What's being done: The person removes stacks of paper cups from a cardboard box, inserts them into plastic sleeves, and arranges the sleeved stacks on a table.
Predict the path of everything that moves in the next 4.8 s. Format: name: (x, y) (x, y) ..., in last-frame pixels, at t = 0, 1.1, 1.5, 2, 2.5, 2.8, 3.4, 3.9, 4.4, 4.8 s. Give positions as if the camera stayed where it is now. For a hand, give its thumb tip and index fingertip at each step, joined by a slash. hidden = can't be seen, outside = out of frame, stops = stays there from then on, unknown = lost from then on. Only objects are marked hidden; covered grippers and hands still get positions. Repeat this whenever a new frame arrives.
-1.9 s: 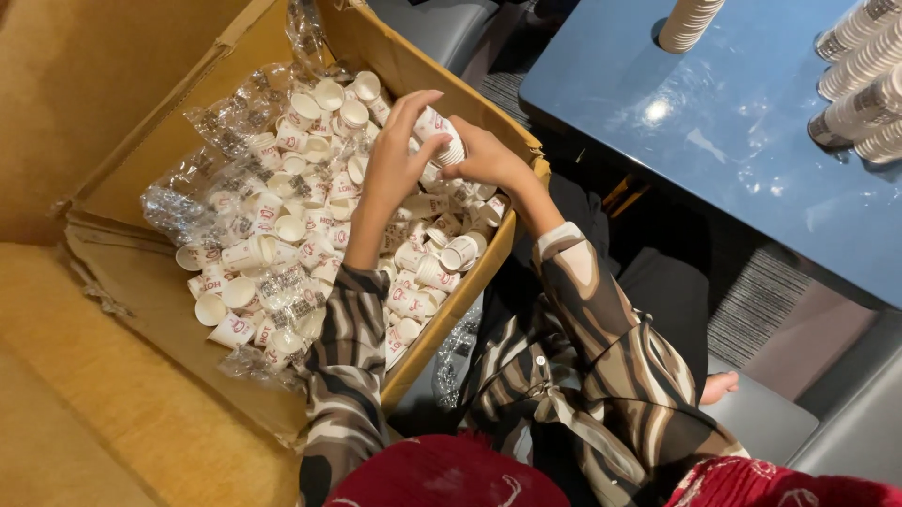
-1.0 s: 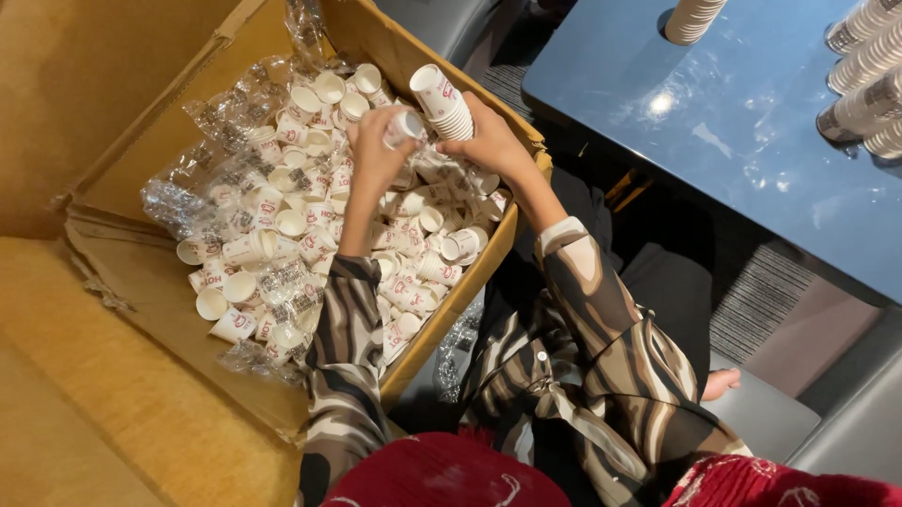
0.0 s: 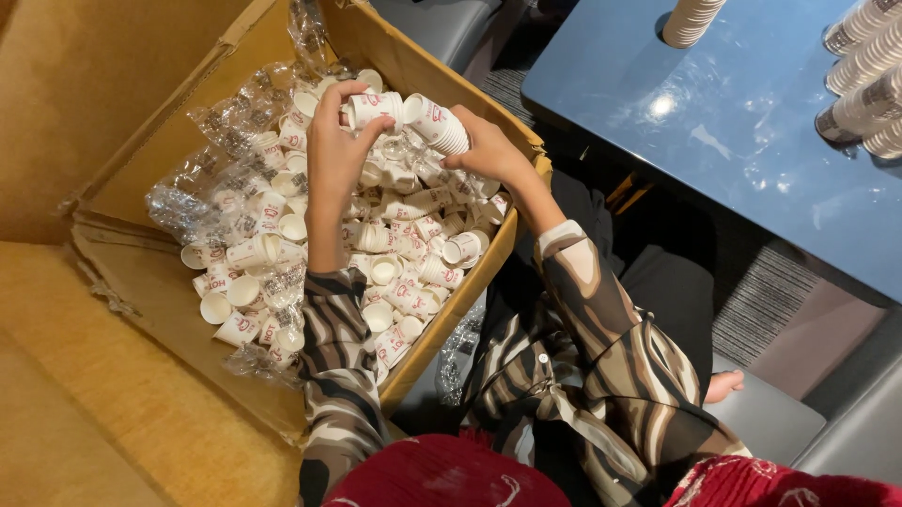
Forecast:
stack of white paper cups: (437, 125) (438, 115) (437, 110) (444, 107) (439, 113) (443, 114) (446, 112) (440, 127) (434, 156) (435, 145)
white paper cup with red print: hidden (365, 143) (401, 153) (410, 150) (409, 150) (412, 151) (403, 137) (383, 109) hidden hidden
left hand: (387, 120)/(360, 88) (379, 150)/(359, 137) (416, 162)/(383, 141) (417, 151)/(404, 143) (416, 146)/(407, 139) (422, 149)/(409, 137) (423, 141)/(391, 123) (396, 115)/(371, 91) (438, 153)/(409, 136) (423, 131)/(408, 101)
right hand: (443, 167)/(442, 125) (443, 158)/(445, 116) (435, 156)/(439, 111) (432, 155)/(438, 102) (433, 161)/(434, 108) (440, 161)/(439, 109) (446, 156)/(451, 121) (447, 169)/(446, 129) (454, 184)/(443, 150) (446, 181)/(439, 139)

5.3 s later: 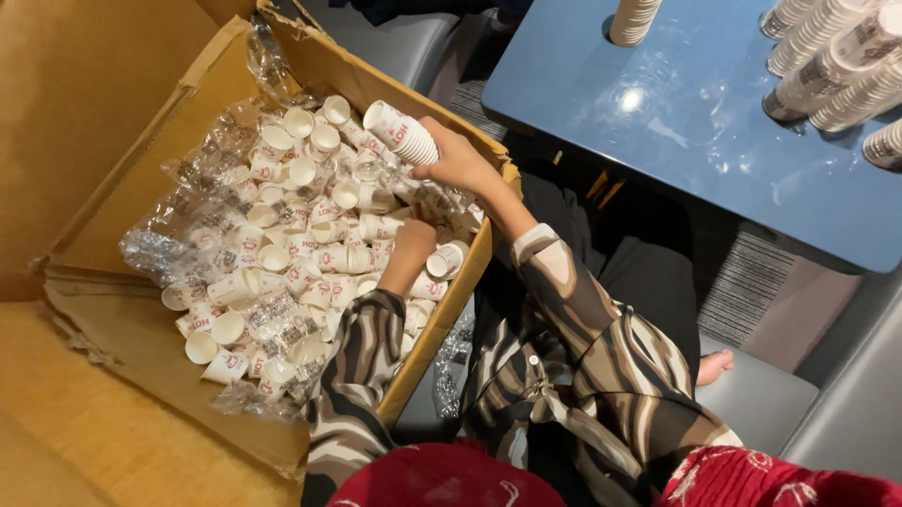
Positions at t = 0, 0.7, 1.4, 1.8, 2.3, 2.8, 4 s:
white paper cup with red print: hidden hidden (371, 120) (388, 108) (394, 103) hidden hidden
white paper cup with red print: hidden hidden hidden hidden (437, 234) (341, 152) hidden
left hand: (433, 243)/(424, 237) (433, 214)/(437, 209) (364, 128)/(350, 103) (380, 150)/(369, 132) (435, 256)/(424, 230) (352, 167)/(324, 134) (444, 243)/(433, 241)

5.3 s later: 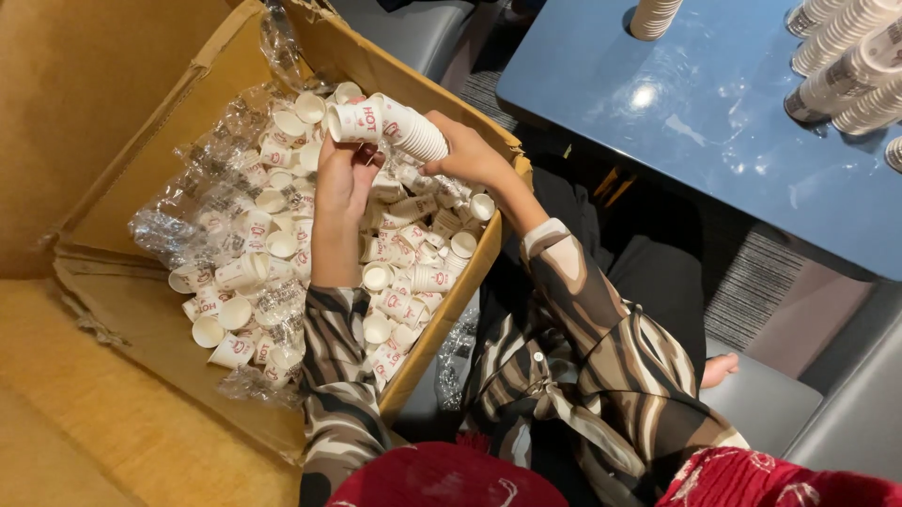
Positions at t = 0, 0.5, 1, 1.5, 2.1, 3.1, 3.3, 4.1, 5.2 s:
stack of white paper cups: (410, 130) (402, 155) (396, 146) (405, 148) (414, 127) (420, 134) (426, 116) (416, 122) (403, 198)
white paper cup with red print: (354, 123) (363, 140) hidden hidden hidden hidden hidden hidden hidden
white paper cup with red print: hidden hidden hidden hidden (351, 169) (400, 118) hidden hidden hidden
left hand: (358, 131)/(355, 103) (359, 137)/(363, 126) (337, 121)/(341, 104) (400, 143)/(372, 85) (361, 180)/(344, 169) (421, 148)/(388, 103) (334, 156)/(314, 147) (301, 163)/(295, 165) (396, 229)/(383, 189)
right hand: (420, 175)/(417, 134) (424, 196)/(407, 156) (414, 195)/(400, 153) (410, 193)/(392, 142) (411, 175)/(411, 133) (420, 180)/(407, 135) (419, 170)/(416, 128) (413, 173)/(413, 127) (427, 197)/(408, 171)

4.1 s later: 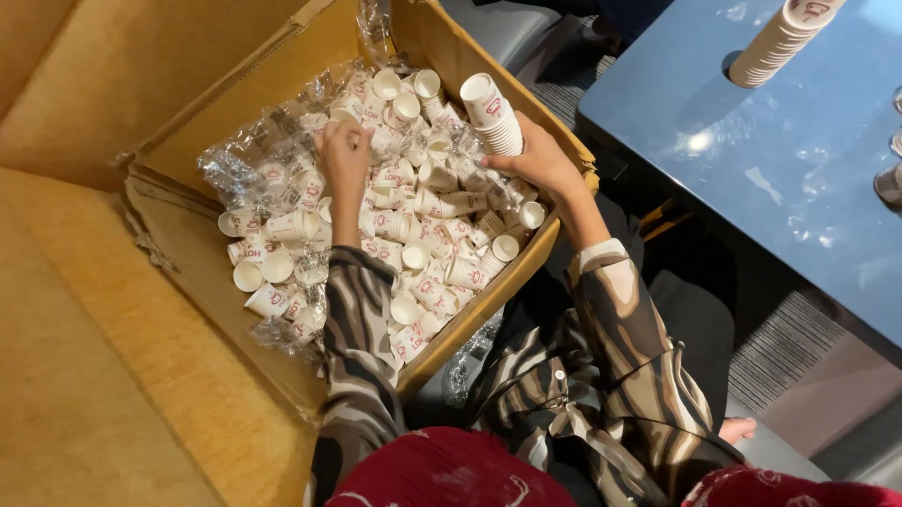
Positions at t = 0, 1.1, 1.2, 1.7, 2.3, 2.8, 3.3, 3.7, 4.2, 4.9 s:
stack of white paper cups: (493, 118) (463, 188) (464, 180) (510, 131) (803, 85) (784, 81) (808, 78) (823, 79) (819, 64) (819, 64)
white paper cup with red print: hidden (473, 180) (474, 173) (509, 97) (836, 57) (818, 51) (845, 47) (857, 38) (876, 23) (876, 23)
clear plastic sleeve: (458, 152) (458, 152) (458, 152) (458, 152) (458, 152) (458, 152) (458, 152) (458, 152) (458, 152) (485, 129)
left hand: (370, 135)/(364, 136) (454, 216)/(451, 175) (452, 214)/(453, 173) (470, 137)/(424, 46) (535, 144)/(508, 61) (535, 152)/(516, 66) (535, 162)/(526, 81) (525, 157)/(515, 74) (439, 130)/(434, 105) (443, 87)/(436, 88)
right hand: (481, 166)/(491, 122) (487, 192)/(476, 163) (485, 193)/(474, 159) (504, 189)/(505, 148) (747, 104)/(807, 82) (809, 62)/(887, 33) (812, 63)/(858, 22) (864, 58)/outside (516, 198)/(520, 192) (572, 141)/(562, 135)

